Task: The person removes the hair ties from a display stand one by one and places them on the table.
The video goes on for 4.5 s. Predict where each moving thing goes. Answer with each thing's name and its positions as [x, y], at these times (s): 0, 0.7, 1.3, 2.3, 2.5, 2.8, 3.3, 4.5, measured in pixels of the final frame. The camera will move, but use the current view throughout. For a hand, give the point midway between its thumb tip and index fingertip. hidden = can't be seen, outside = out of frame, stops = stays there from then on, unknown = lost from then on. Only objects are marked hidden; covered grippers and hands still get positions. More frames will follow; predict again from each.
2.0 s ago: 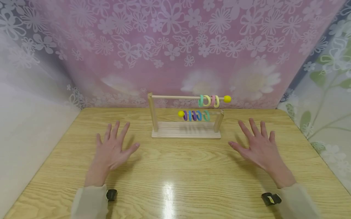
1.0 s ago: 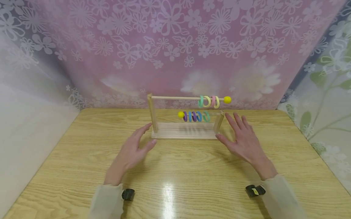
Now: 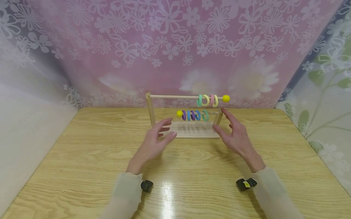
purple hair tie: [184, 115] [184, 115] [184, 115] [183, 115] [183, 115] [182, 114] [180, 113] [172, 117]
left hand: [180, 126] [186, 120] [190, 120] [189, 119] [188, 118] [187, 117] [185, 117] [175, 119]

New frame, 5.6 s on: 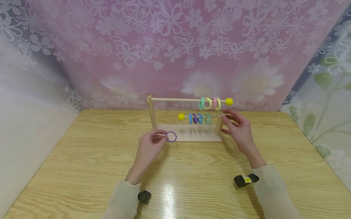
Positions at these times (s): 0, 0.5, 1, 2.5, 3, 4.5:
purple hair tie: [171, 137] [168, 142] [167, 146] [169, 157] stops
left hand: [173, 136] [170, 140] [169, 145] [173, 154] [171, 152] [182, 133]

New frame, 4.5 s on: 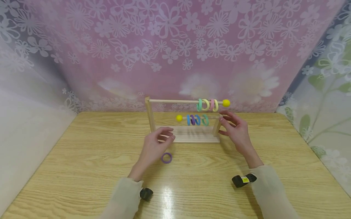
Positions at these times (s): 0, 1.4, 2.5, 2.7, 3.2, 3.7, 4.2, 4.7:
left hand: [180, 134] [192, 126] [194, 123] [194, 123] [194, 123] [193, 122] [191, 122] [189, 122]

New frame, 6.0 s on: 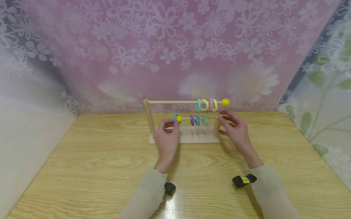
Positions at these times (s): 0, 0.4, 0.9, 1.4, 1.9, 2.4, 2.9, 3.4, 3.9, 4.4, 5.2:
blue hair tie: [177, 119] [174, 120] [172, 122] [172, 125] [172, 131] [173, 136] [175, 141] [177, 145] [178, 149] [180, 154] [179, 158]
left hand: [182, 122] [178, 122] [175, 124] [174, 127] [174, 131] [175, 136] [176, 140] [178, 144] [180, 147] [182, 151] [181, 153]

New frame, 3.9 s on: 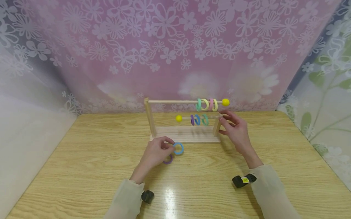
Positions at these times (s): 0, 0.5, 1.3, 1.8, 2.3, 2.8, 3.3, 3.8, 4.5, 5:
blue hair tie: [178, 148] [180, 154] [180, 157] stops
left hand: [180, 146] [183, 151] [181, 152] [182, 143] [188, 131] [194, 126] [197, 124] stops

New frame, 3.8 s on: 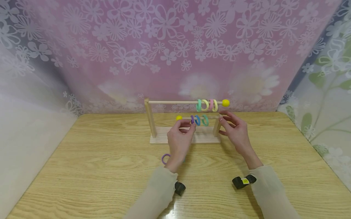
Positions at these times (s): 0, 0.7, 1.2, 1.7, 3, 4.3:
purple hair tie: [192, 120] [193, 119] [193, 119] [193, 118] [187, 119] [181, 119]
left hand: [198, 123] [198, 122] [198, 122] [198, 121] [193, 122] [187, 122]

